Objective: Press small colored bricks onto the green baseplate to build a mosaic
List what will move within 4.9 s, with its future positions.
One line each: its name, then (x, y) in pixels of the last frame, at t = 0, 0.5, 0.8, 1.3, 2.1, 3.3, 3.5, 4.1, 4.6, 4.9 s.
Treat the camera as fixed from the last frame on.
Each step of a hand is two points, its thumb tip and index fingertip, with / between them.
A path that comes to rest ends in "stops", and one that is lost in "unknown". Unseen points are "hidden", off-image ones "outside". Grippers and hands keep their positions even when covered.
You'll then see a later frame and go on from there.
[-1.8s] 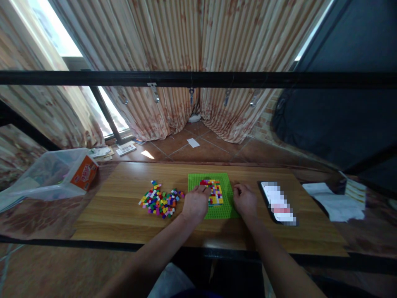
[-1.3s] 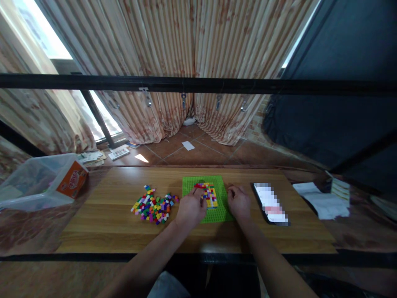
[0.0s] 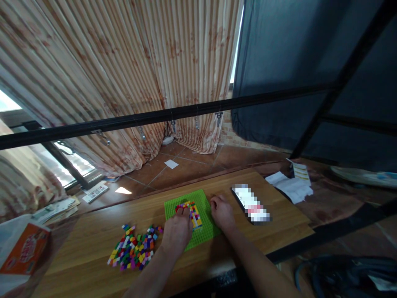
small white brick: hidden hidden hidden hidden hidden hidden hidden hidden (161, 238) (172, 229)
left hand: (187, 219)/(188, 215) (188, 217)/(188, 214) (189, 216)/(191, 217) (188, 217)/(190, 217) (186, 216)/(190, 216) (186, 238)/(189, 220) (167, 246)/(173, 229) (156, 248)/(158, 240) (161, 238)/(161, 239) (171, 232)/(174, 232)

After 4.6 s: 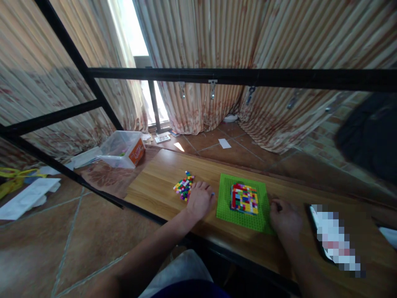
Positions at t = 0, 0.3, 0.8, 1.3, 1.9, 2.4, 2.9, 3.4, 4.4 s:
small white brick: (213, 195) (226, 195) (238, 193) hidden hidden hidden hidden hidden hidden
left hand: (213, 195)/(212, 196) (225, 197)/(227, 198) (238, 195)/(238, 196) (240, 195)/(239, 200) (237, 191)/(240, 195) (237, 192)/(241, 195) (200, 196)/(210, 192) (206, 194)/(210, 194) (206, 188)/(207, 189)

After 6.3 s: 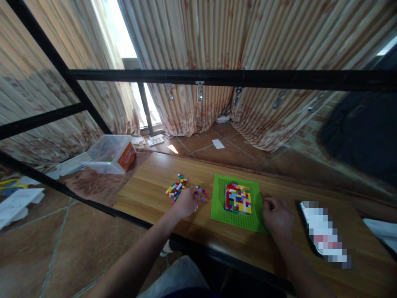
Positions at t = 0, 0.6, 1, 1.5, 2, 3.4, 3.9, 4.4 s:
left hand: (197, 200)/(203, 199) (199, 196)/(204, 195) (201, 194)/(204, 195) (199, 195)/(205, 199) (200, 194)/(200, 194) (224, 191)/(228, 193) (228, 190)/(231, 193) (232, 190)/(229, 188)

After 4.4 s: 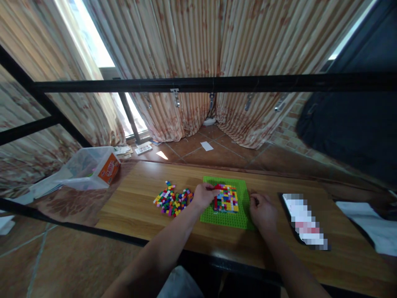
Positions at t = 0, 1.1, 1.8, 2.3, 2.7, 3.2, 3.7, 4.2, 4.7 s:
small red brick: hidden hidden (206, 196) (213, 193) (215, 193) stops
left hand: (219, 191)/(216, 190) (190, 198)/(192, 199) (206, 199)/(211, 199) (214, 195)/(217, 195) (214, 196)/(216, 190) (215, 196)/(215, 189) (215, 190)/(217, 191) (216, 191)/(217, 190) (207, 190)/(211, 193)

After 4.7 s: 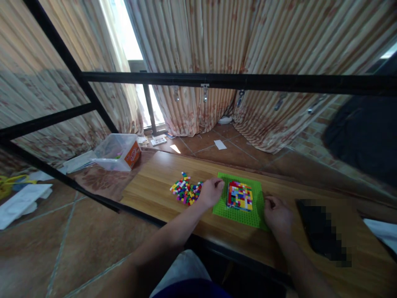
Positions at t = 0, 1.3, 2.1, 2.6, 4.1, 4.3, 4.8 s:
left hand: (222, 185)/(225, 189) (198, 179)/(201, 179) (203, 186)/(206, 194) (201, 189)/(203, 191) (231, 189)/(235, 190) stops

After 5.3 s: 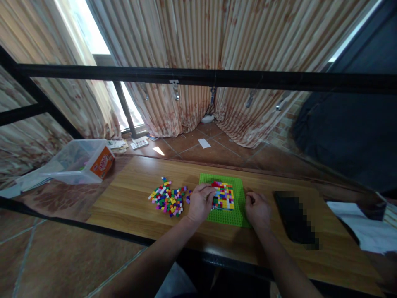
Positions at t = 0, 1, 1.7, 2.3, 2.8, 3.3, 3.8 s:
small light-colored brick: hidden hidden hidden hidden (200, 199) (211, 198) (214, 196)
left hand: (214, 192)/(218, 193) (207, 205)/(216, 192) (197, 209)/(203, 192) (188, 202)/(191, 202) (201, 201)/(206, 201) (210, 197)/(214, 201) (214, 194)/(217, 199)

